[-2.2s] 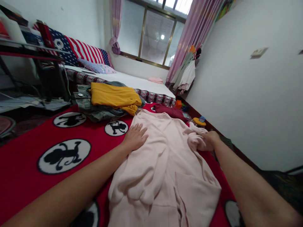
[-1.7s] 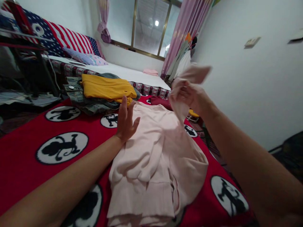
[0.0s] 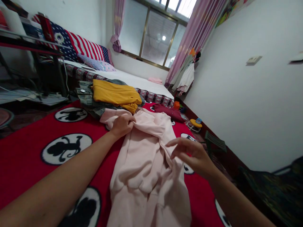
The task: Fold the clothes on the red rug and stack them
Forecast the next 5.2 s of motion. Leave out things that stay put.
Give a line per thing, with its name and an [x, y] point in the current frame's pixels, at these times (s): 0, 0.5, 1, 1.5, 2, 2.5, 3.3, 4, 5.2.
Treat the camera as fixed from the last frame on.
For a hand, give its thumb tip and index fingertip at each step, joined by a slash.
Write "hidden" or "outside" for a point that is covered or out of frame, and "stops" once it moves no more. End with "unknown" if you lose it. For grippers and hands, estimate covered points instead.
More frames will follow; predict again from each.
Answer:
pale pink sweatshirt: [149, 164] [148, 155] [149, 154] [150, 160] [150, 162] [152, 164] [150, 159] [150, 159] [154, 160]
left hand: [132, 122]/[136, 123] [133, 123]/[131, 116] [128, 114]/[130, 111] [137, 121]/[138, 121] [148, 149]/[152, 139] outside/[147, 202] [155, 188]/[172, 187] [137, 150]/[141, 151] [167, 171]/[161, 170]
right hand: [176, 154]/[169, 148] [162, 118]/[165, 112] unknown

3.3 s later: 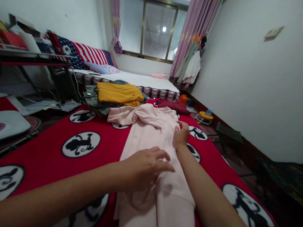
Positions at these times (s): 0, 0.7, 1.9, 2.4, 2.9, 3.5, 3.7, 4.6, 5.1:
pale pink sweatshirt: [155, 151] [155, 152] [157, 151] [155, 150] [156, 146] [157, 147] [157, 153] [156, 151] [160, 113]
left hand: [156, 176]/[172, 174] [138, 142]/[143, 143] [163, 158]/[159, 158] [161, 145]/[161, 140] [162, 147]/[162, 141] [163, 153]/[167, 139] [163, 153]/[166, 138] [115, 162]/[136, 155] unknown
right hand: [176, 125]/[176, 121] [167, 124]/[168, 118] [183, 117]/[170, 118] unknown

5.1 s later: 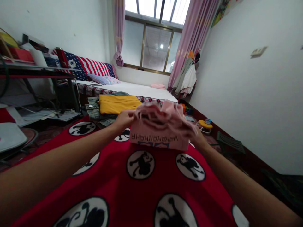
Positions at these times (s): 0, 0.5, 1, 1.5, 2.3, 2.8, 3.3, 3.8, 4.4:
pale pink sweatshirt: [161, 126] [157, 127] [158, 129] [155, 152] [157, 154] [157, 154] [158, 156] [157, 155] [153, 155]
right hand: [180, 127]/[180, 129] [166, 133]/[172, 129] [174, 132]/[174, 130] [174, 143]/[173, 136] [162, 144]/[165, 137] [166, 141]/[171, 137] [169, 140]/[167, 139] [165, 143]/[164, 144] [169, 142]/[166, 143]

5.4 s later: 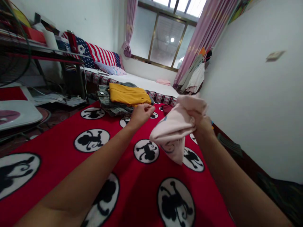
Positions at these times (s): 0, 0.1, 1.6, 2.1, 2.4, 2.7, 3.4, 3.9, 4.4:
pale pink sweatshirt: [187, 108] [191, 104] [167, 130] [179, 86] [176, 109] [177, 111] [179, 113] stops
left hand: [156, 108]/[156, 112] [148, 101]/[148, 105] [152, 126]/[149, 121] [147, 122]/[147, 120] [149, 123]/[149, 121] [150, 125]/[150, 123] [148, 129]/[151, 126] [148, 129]/[151, 126] [149, 133]/[152, 132]

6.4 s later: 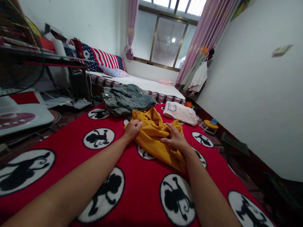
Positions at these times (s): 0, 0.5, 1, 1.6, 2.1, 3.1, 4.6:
mustard yellow shirt: [157, 136] [165, 134] [174, 133] [172, 130] [194, 130] [167, 133] [152, 165]
left hand: [143, 122]/[141, 128] [139, 119]/[140, 119] [151, 132]/[153, 126] [151, 133]/[152, 132] [148, 127]/[149, 127] [153, 133]/[156, 128] [136, 121]/[141, 119]

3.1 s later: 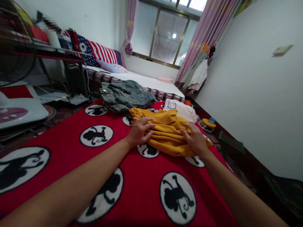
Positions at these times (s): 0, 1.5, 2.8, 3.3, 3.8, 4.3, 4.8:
mustard yellow shirt: [167, 131] [152, 163] [163, 137] [165, 136] [166, 129] [162, 129] [172, 155]
left hand: [153, 131]/[155, 126] [135, 119]/[140, 116] [108, 122]/[108, 126] [143, 163]/[156, 161] [145, 132]/[142, 136] [139, 136]/[138, 140] [130, 157]/[128, 163]

